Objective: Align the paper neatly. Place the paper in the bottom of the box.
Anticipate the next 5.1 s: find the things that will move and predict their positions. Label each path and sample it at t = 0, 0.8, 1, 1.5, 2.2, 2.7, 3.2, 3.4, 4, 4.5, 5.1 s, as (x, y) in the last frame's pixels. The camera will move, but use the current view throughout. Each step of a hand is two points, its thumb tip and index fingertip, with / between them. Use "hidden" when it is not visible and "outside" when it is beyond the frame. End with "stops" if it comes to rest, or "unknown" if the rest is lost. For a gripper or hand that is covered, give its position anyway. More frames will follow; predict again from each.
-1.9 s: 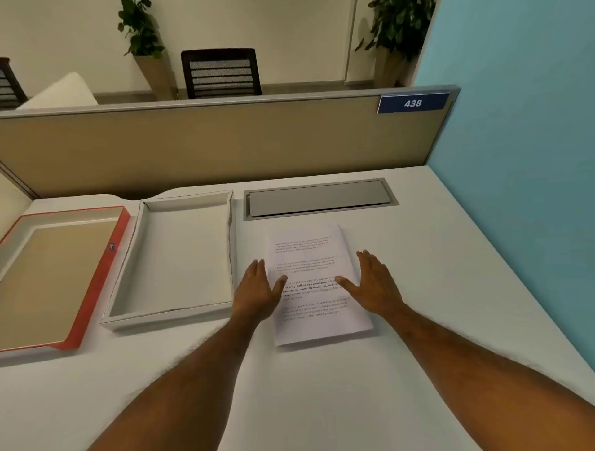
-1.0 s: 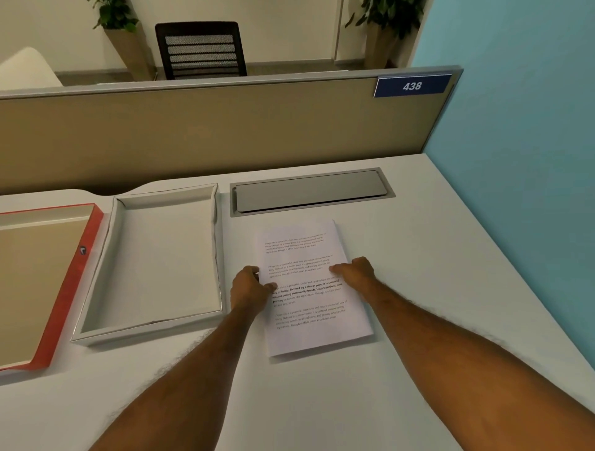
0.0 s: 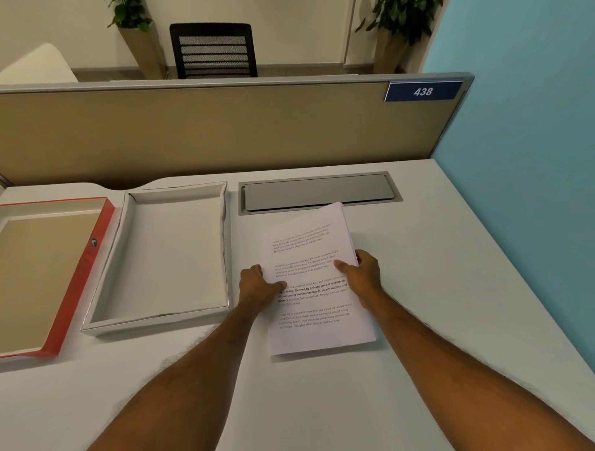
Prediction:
stack of printed white paper: (313, 281) (317, 250) (318, 255) (321, 258) (317, 246) (308, 248) (268, 293) (238, 306) (141, 248) (154, 244) (146, 246)
left hand: (288, 281)/(264, 273) (287, 243)/(266, 229) (268, 201)/(271, 204) (265, 181)/(276, 205) (282, 262)/(274, 249) (274, 259)/(265, 253) (228, 286)/(220, 291) (199, 297)/(194, 300) (117, 241)/(115, 247) (134, 244)/(130, 247) (144, 260)/(137, 255)
right hand: (337, 262)/(343, 257) (344, 243)/(360, 229) (372, 201)/(363, 213) (389, 185)/(377, 205) (346, 252)/(357, 240) (342, 251)/(351, 244) (306, 277)/(313, 279) (279, 286)/(287, 288) (196, 229)/(202, 235) (194, 233)/(205, 235) (170, 243)/(186, 229)

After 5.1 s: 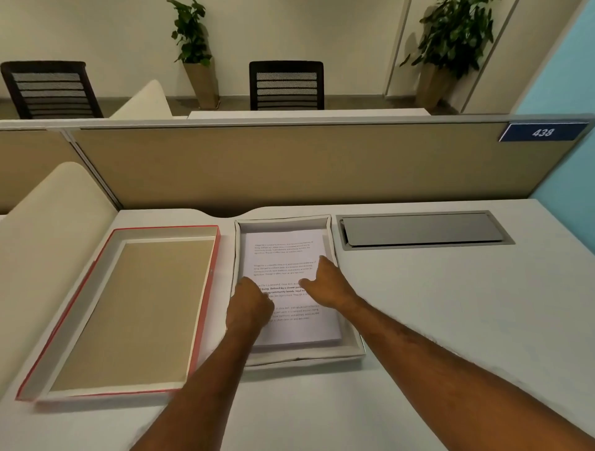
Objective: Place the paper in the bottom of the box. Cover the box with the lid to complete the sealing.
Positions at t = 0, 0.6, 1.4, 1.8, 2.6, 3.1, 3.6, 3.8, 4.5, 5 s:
stack of printed white paper: (287, 285) (279, 321) (279, 321) (279, 321) (279, 321) (279, 321) (279, 321) (279, 321) hidden hidden
red-edged box lid: (138, 303) (138, 303) (148, 297) (142, 293) (210, 221) (236, 217) (273, 247) (283, 245) (286, 267) (288, 280)
left hand: (268, 295)/(259, 289) (221, 349)/(180, 319) (65, 388)/(0, 409) (44, 375)/outside (174, 345)/(136, 315) (148, 299)/(151, 297) (198, 303)/(206, 289) (211, 295)/(218, 283) (228, 319)/(230, 305) (237, 349)/(239, 336)
right hand: (299, 281)/(308, 265) (255, 354)/(278, 305) (145, 389)/(190, 336) (150, 392)/(181, 341) (157, 257)/(172, 261) (280, 265)/(282, 250) (343, 281)/(342, 273) (348, 276)/(347, 266) (341, 300)/(345, 282) (345, 330)/(353, 301)

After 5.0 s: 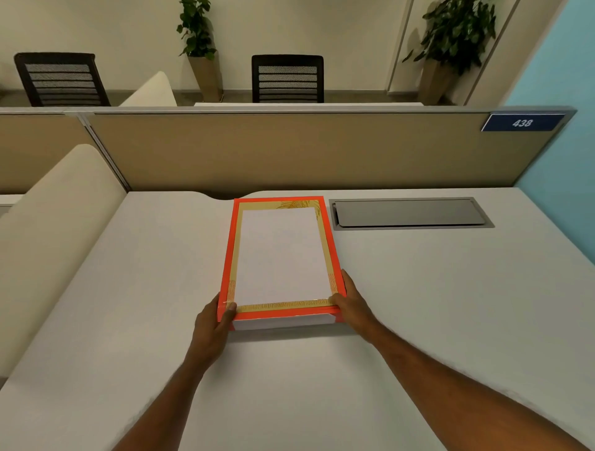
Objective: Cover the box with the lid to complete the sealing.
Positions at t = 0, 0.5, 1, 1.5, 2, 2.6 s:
left hand: (234, 304)/(235, 296) (242, 313)/(235, 300) (244, 312)/(226, 285) (255, 277)/(239, 253) (259, 240)/(245, 225) (265, 268)/(254, 248)
right hand: (329, 293)/(338, 270) (328, 305)/(337, 279) (326, 306)/(337, 272) (314, 266)/(322, 242) (303, 233)/(315, 216) (307, 268)/(317, 244)

